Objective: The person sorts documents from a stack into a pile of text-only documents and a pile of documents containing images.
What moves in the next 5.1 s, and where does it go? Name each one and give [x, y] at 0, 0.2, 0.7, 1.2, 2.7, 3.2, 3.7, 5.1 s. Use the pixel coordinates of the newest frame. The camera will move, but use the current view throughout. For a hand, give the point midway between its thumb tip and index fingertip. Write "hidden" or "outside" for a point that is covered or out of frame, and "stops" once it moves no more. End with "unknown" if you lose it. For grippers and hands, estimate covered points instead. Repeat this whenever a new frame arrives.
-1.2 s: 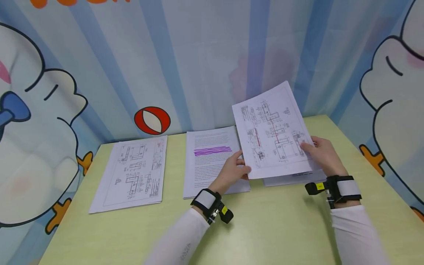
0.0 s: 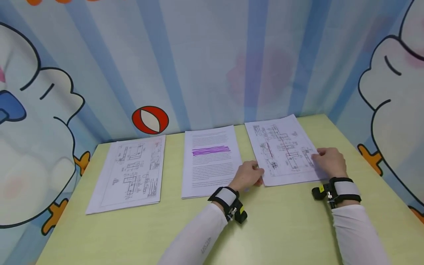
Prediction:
technical drawing sheet with small red corner mark: [129, 173] [129, 173] [129, 173] [129, 173] [129, 173] [129, 173] [133, 172] [143, 171]
left hand: [259, 168] [258, 169] [250, 156] [217, 148] [126, 167] [126, 173] [128, 174] [135, 173]
right hand: [307, 151] [307, 152] [299, 142] [269, 139] [184, 155] [171, 166] [164, 169] [164, 175]

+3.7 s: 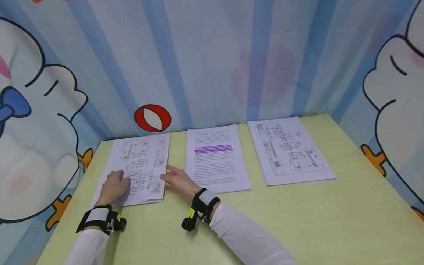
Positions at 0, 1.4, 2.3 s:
technical drawing sheet with small red corner mark: [136, 169] [146, 169] [165, 144]
left hand: [131, 172] [137, 171] [143, 156]
right hand: [167, 167] [167, 173] [187, 154]

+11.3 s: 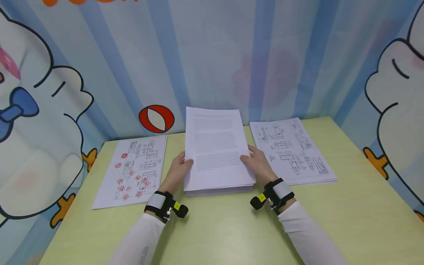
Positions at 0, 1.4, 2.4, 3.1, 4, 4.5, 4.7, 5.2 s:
plain text sheet: [217, 149] [217, 160] stops
technical drawing sheet with many red stamps: [133, 171] [133, 171] [133, 171] [133, 171] [135, 166] [135, 166] [141, 165] [141, 165]
left hand: [192, 153] [193, 162] [152, 155] [125, 172] [126, 174] [131, 173] [133, 172] [134, 170]
right hand: [240, 149] [241, 161] [219, 145] [185, 157] [172, 168] [174, 166] [169, 169] [171, 173]

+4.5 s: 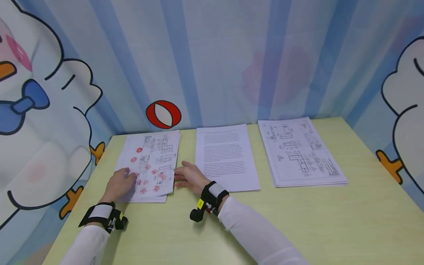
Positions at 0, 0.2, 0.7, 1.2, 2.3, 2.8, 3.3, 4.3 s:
technical drawing sheet with many red stamps: [148, 165] [155, 164] [156, 163] [148, 154] [187, 135] [231, 125] [268, 126] [301, 148]
left hand: [137, 168] [140, 168] [141, 166] [126, 164] [168, 146] [208, 140] [246, 146] [269, 160]
right hand: [181, 163] [176, 166] [177, 169] [174, 165] [213, 142] [254, 134] [290, 134] [319, 148]

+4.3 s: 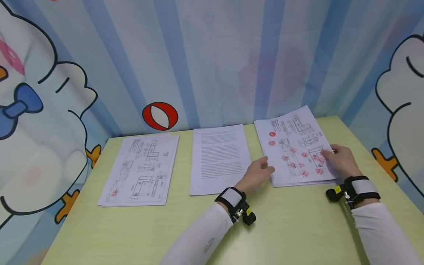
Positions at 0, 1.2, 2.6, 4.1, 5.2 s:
technical drawing sheet with one red stamp: [140, 169] [140, 169] [140, 169] [148, 169] [173, 147]
left hand: [266, 160] [251, 154] [144, 158] [135, 168] [157, 152]
right hand: [315, 147] [303, 136] [205, 151] [178, 166] [196, 151]

